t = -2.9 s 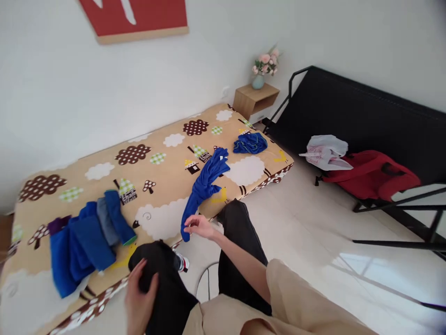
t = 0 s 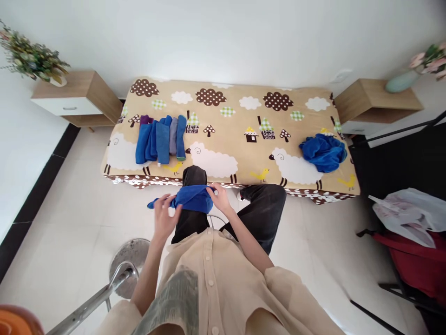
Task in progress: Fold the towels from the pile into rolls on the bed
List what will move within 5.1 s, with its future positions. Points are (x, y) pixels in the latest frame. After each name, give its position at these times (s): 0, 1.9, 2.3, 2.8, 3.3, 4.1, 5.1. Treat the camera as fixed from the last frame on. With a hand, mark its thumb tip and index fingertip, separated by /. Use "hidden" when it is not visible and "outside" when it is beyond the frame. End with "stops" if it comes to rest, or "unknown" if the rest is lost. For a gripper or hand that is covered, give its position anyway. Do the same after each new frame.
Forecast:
long blue towel: (190, 198) (189, 169) (241, 144) (250, 155) (255, 114) (243, 140) (245, 144)
left hand: (179, 205)/(175, 197) (85, 116)/(81, 104) (143, 108)/(138, 104) (180, 118)/(176, 120) (183, 95)/(182, 93) (191, 156)/(192, 157) (187, 166)/(189, 168)
right hand: (206, 188)/(206, 190) (293, 175)/(286, 174) (367, 165)/(357, 161) (355, 161)/(353, 160) unknown

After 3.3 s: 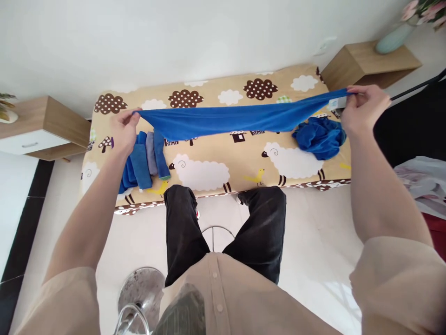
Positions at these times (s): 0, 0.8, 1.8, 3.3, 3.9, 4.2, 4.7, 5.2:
long blue towel: (233, 119) (230, 145) (232, 150) (223, 143) stops
left hand: (141, 116)/(141, 112) (176, 173)/(178, 174) (174, 186)/(177, 186) (212, 178)/(211, 181) stops

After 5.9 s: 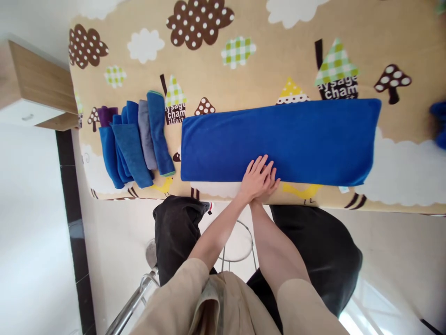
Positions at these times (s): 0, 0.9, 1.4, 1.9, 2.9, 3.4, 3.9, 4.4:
left hand: (269, 176)/(273, 163) (195, 147)/(192, 135) (276, 165)/(287, 155) (213, 126)/(217, 114) (223, 180)/(226, 166) stops
right hand: (258, 175)/(262, 163) (253, 178)/(264, 165) (253, 177)/(263, 165) (252, 177)/(263, 164) (254, 174)/(264, 162) (288, 173)/(297, 163) (331, 133)/(345, 120) (333, 121)/(356, 106)

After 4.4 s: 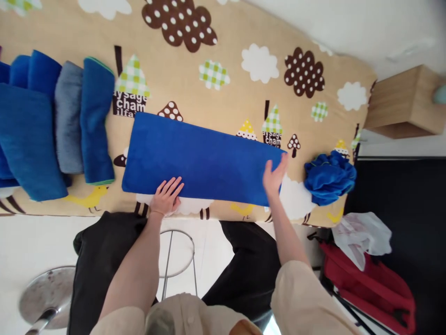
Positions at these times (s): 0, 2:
left hand: (177, 196)/(185, 182) (224, 136)/(226, 130)
right hand: (269, 161)/(281, 154) (215, 195)/(212, 193)

